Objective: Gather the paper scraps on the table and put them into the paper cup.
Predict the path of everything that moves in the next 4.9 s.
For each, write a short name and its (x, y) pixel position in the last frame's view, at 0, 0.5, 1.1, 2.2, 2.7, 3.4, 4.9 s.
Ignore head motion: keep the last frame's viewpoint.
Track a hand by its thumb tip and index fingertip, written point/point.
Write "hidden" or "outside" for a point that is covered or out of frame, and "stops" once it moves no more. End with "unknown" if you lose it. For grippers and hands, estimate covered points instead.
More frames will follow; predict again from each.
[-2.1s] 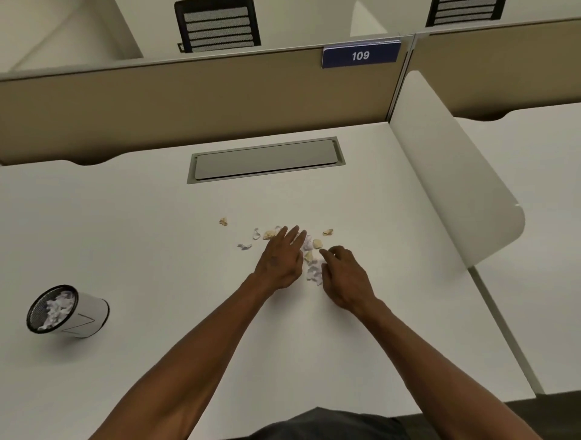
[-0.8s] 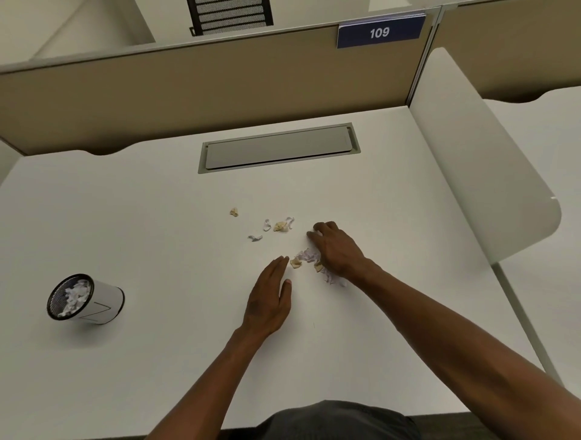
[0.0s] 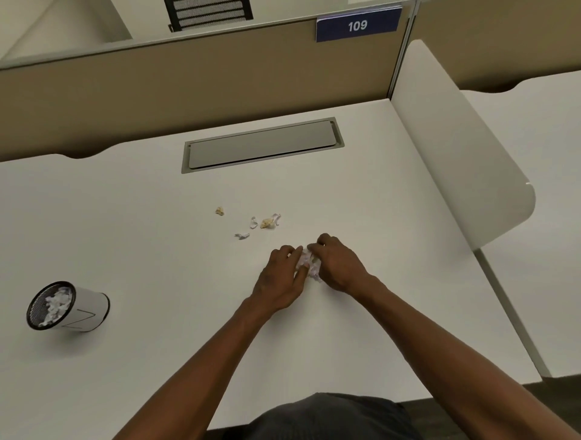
large bunch of white and yellow paper scraps: (310, 262) (311, 265) (303, 267) (119, 267) (16, 297) (42, 306) (56, 306)
left hand: (305, 263)/(299, 245) (309, 282)/(296, 241) (301, 271)/(304, 268) (124, 273)/(120, 262) (18, 302)/(14, 295) (40, 320)/(24, 306) (169, 313)/(150, 280)
right hand: (313, 270)/(312, 250) (316, 288)/(318, 241) (308, 270)/(306, 266) (126, 274)/(131, 266) (35, 304)/(34, 295) (51, 299)/(45, 295) (209, 278)/(220, 245)

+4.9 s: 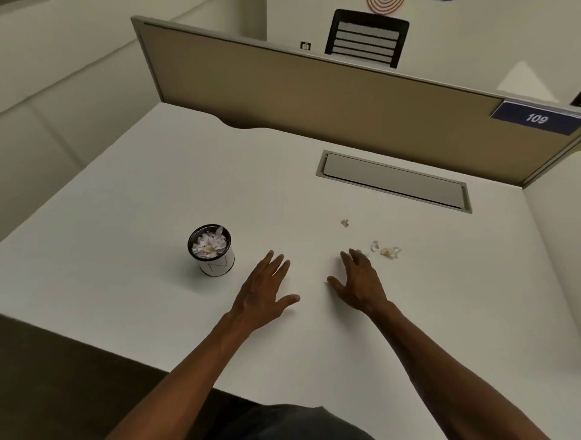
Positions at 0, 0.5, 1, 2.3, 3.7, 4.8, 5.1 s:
small bunch of white and yellow paper scraps: (384, 250) (384, 250) (384, 250) (357, 267) (338, 275) (213, 231) (210, 236)
left hand: (298, 294)/(286, 258) (311, 283)/(300, 253) (312, 282)/(302, 252) (312, 283)/(302, 252) (330, 278)/(334, 279) (210, 230)/(209, 223) (206, 241)/(202, 227)
right hand: (330, 278)/(345, 253) (344, 269)/(359, 246) (333, 233)/(344, 216) (390, 249)/(403, 240) (342, 279)/(339, 277) (219, 230)/(219, 225) (222, 236)/(214, 227)

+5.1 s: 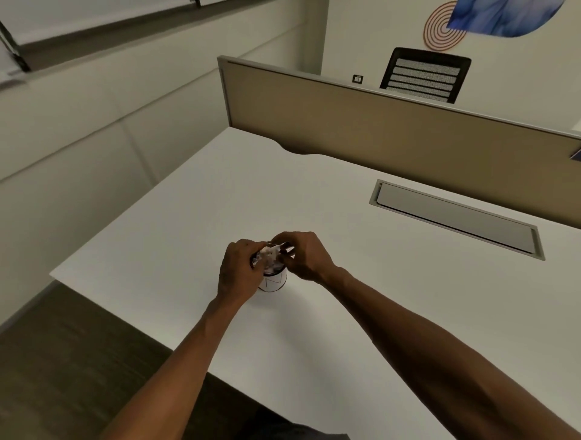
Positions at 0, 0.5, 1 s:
left hand: (266, 257)/(264, 244) (270, 276)/(269, 252) (270, 268)/(269, 251)
right hand: (282, 254)/(274, 245) (276, 277)/(272, 252) (289, 268)/(295, 241)

